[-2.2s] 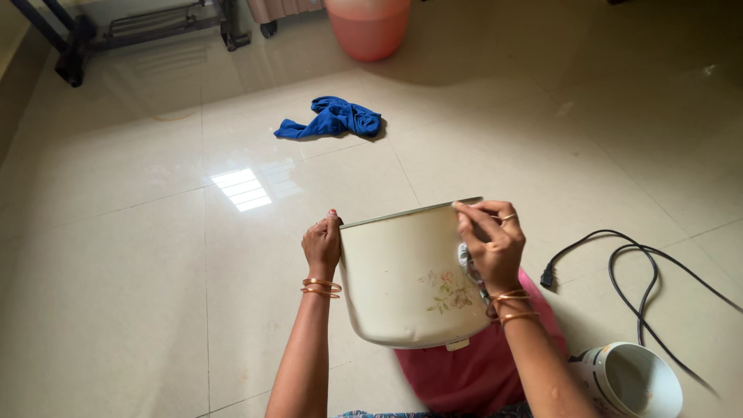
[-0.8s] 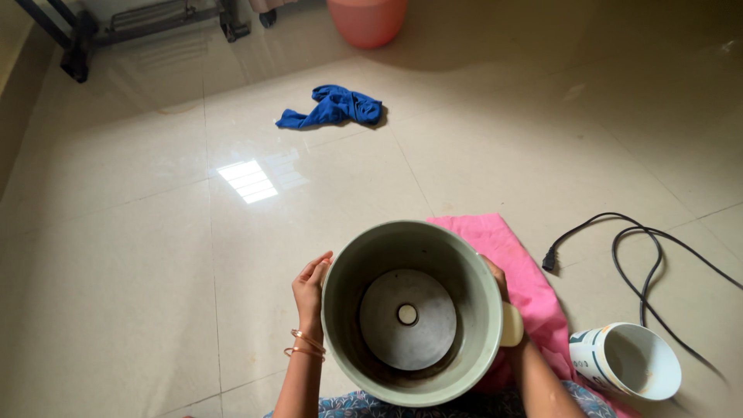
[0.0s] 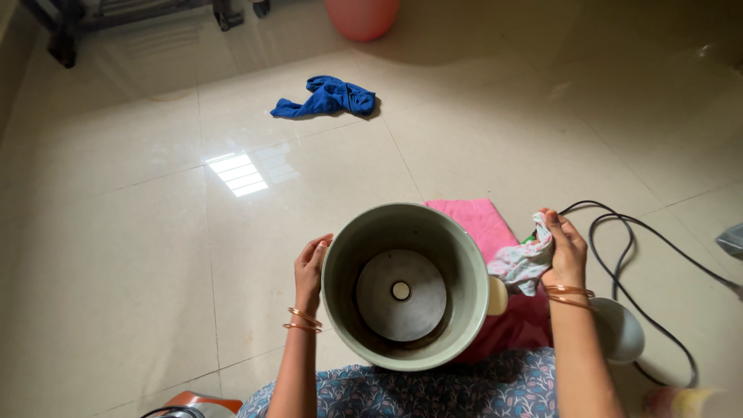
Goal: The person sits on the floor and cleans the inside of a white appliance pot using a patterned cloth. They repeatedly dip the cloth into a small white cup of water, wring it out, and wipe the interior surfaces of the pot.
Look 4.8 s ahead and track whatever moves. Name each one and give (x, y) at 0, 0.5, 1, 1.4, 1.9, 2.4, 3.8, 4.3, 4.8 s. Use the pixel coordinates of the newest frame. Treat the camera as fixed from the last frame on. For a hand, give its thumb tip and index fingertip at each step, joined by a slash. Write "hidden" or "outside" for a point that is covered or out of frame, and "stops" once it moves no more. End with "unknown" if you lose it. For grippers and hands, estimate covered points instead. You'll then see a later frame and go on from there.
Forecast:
white rice cooker pot: (405, 288) (394, 300) stops
floral cloth with green trim: (522, 260) (421, 316) (353, 355) (377, 345) (320, 387) (166, 385) (145, 357) (140, 316) (368, 316)
left hand: (322, 243)/(329, 237) (427, 314)/(420, 268) (362, 309)/(374, 275) (350, 304)/(361, 294) (333, 314)/(349, 294) (174, 314)/(222, 329) (120, 334)/(120, 315) (170, 336)/(173, 313) (278, 307)/(286, 294)
right hand: (552, 215)/(544, 213) (424, 236)/(422, 224) (409, 323)/(396, 297) (453, 324)/(447, 289) (372, 329)/(354, 277) (214, 298)/(215, 278) (243, 284)/(237, 276) (306, 246)/(306, 234) (417, 265)/(400, 255)

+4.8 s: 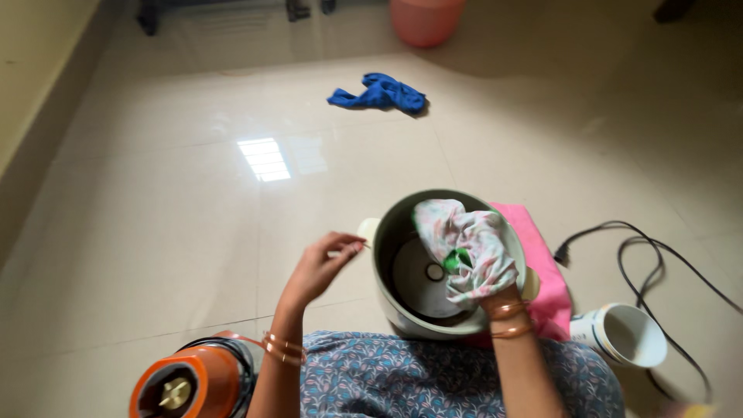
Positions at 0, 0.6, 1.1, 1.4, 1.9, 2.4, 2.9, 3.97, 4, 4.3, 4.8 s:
white rice cooker pot: (448, 264) (450, 259) (449, 248) (451, 236) (455, 245) (462, 257) (464, 260) (462, 252) (461, 252) (460, 249) (466, 252)
floral cloth with green trim: (464, 250) (475, 244) (475, 244) (475, 244) (475, 244) (453, 273) (512, 263) (489, 287) (482, 288) (423, 278) (505, 274)
left hand: (363, 250)/(366, 244) (369, 216)/(373, 217) (366, 211)/(377, 209) (366, 209)/(378, 204) (404, 223)/(391, 198) (386, 247)/(395, 210) (387, 253)/(393, 213) (391, 250)/(392, 218) (391, 250)/(392, 218) (400, 245)/(406, 215) (405, 237)/(411, 212)
right hand: (483, 235)/(468, 225) (534, 264)/(554, 260) (534, 254)/(529, 249) (532, 237)/(527, 231) (558, 228)/(535, 236) (447, 282)/(456, 262) (502, 269)/(512, 261) (482, 333)/(475, 317) (474, 337)/(470, 322) (412, 324)/(411, 291) (513, 334)/(502, 317)

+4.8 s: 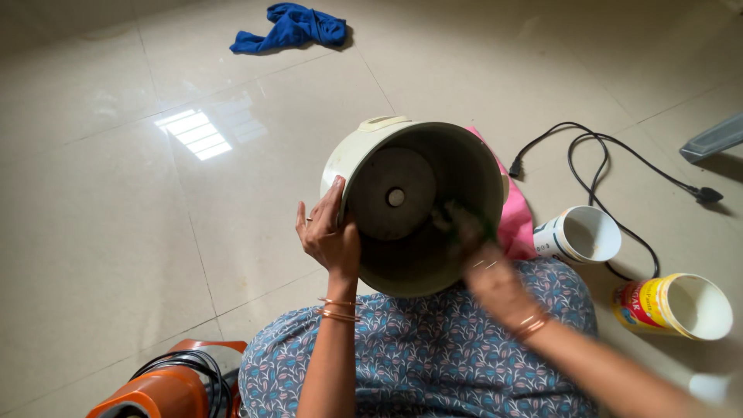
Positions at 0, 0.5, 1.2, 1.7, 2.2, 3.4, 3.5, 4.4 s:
white rice cooker pot: (413, 207) (418, 199) (418, 205) (426, 207) (428, 196) (427, 201) (428, 199) (424, 205)
floral cloth with green trim: (457, 226) (413, 262) (396, 271) (480, 205) (399, 254) (460, 282) (447, 278) (430, 295)
left hand: (345, 206)/(343, 177) (349, 208)/(352, 169) (354, 201)/(362, 164) (353, 194)/(361, 160) (357, 194)/(363, 160) (357, 200)/(363, 168) (357, 200)/(362, 167) (361, 195)/(368, 170)
right hand: (479, 272)/(465, 258) (460, 295)/(438, 281) (400, 304)/(391, 290) (506, 246)/(493, 234) (430, 297)/(417, 286) (432, 262)/(449, 261) (422, 281)/(428, 270) (395, 261)/(391, 251)

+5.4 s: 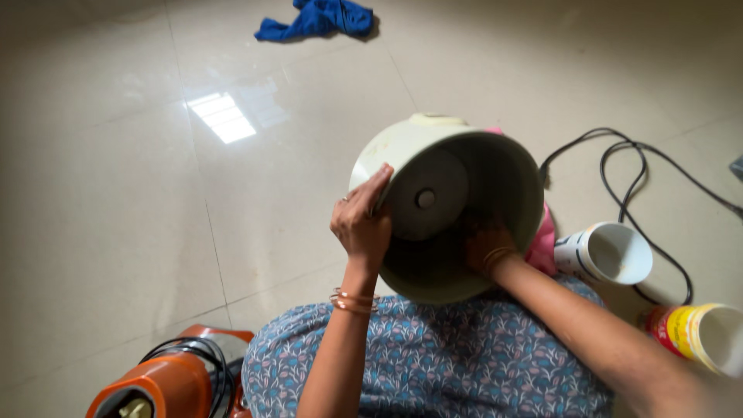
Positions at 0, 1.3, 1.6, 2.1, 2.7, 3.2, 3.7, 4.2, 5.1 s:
right hand: (462, 257)/(469, 252) (382, 261)/(380, 257) (429, 264)/(430, 251) (381, 259)/(372, 244) (470, 229)/(471, 210) (427, 256)/(423, 248) (428, 265)/(428, 251) (502, 230)/(485, 220) (534, 244)/(531, 240)

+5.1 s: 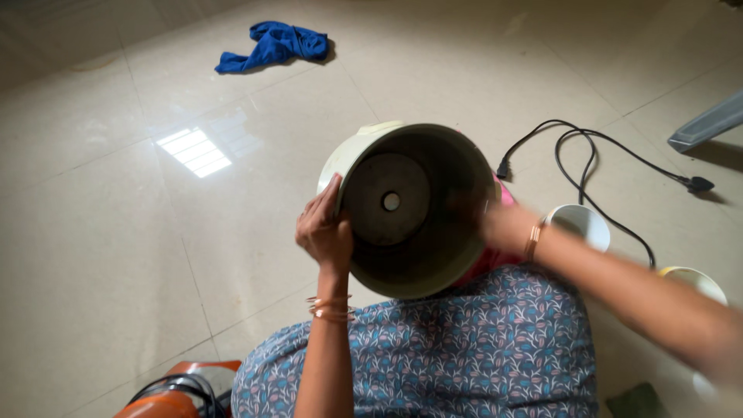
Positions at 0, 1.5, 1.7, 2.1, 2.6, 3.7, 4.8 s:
white rice cooker pot: (409, 210) (409, 213) (411, 214) (403, 218) (399, 170) (384, 178) (398, 167)
floral cloth with green trim: hidden hidden (426, 262) (453, 248) (429, 215) (390, 233) (375, 233)
left hand: (337, 214)/(338, 179) (338, 217)/(341, 185) (339, 211)/(339, 182) (334, 214)/(285, 181) (379, 223)/(354, 222) (317, 189)/(320, 168) (328, 181)/(318, 132)
right hand: (493, 237)/(492, 234) (375, 278)/(375, 275) (456, 283)/(458, 278) (451, 268)/(444, 259) (428, 226)/(416, 222) (407, 266)/(389, 233) (389, 244)/(375, 228)

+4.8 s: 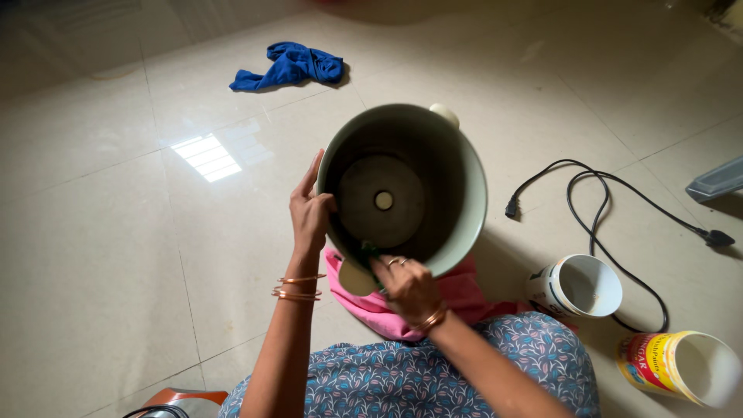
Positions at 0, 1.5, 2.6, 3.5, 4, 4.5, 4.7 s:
white rice cooker pot: (402, 193) (407, 242) (396, 238) stops
floral cloth with green trim: (374, 260) (468, 219) (462, 174) hidden hidden hidden (366, 277)
left hand: (328, 204)/(320, 152) (332, 223)/(349, 179) (329, 234)/(344, 184) (333, 239)/(347, 193) (329, 236)/(345, 195) (333, 236)/(351, 192) (334, 236)/(352, 190)
right hand: (388, 272)/(374, 255) (487, 257)/(470, 239) (443, 208)/(439, 196) (352, 213)/(346, 203) (403, 286)/(396, 272) (384, 275)/(385, 264) (358, 284)/(361, 271)

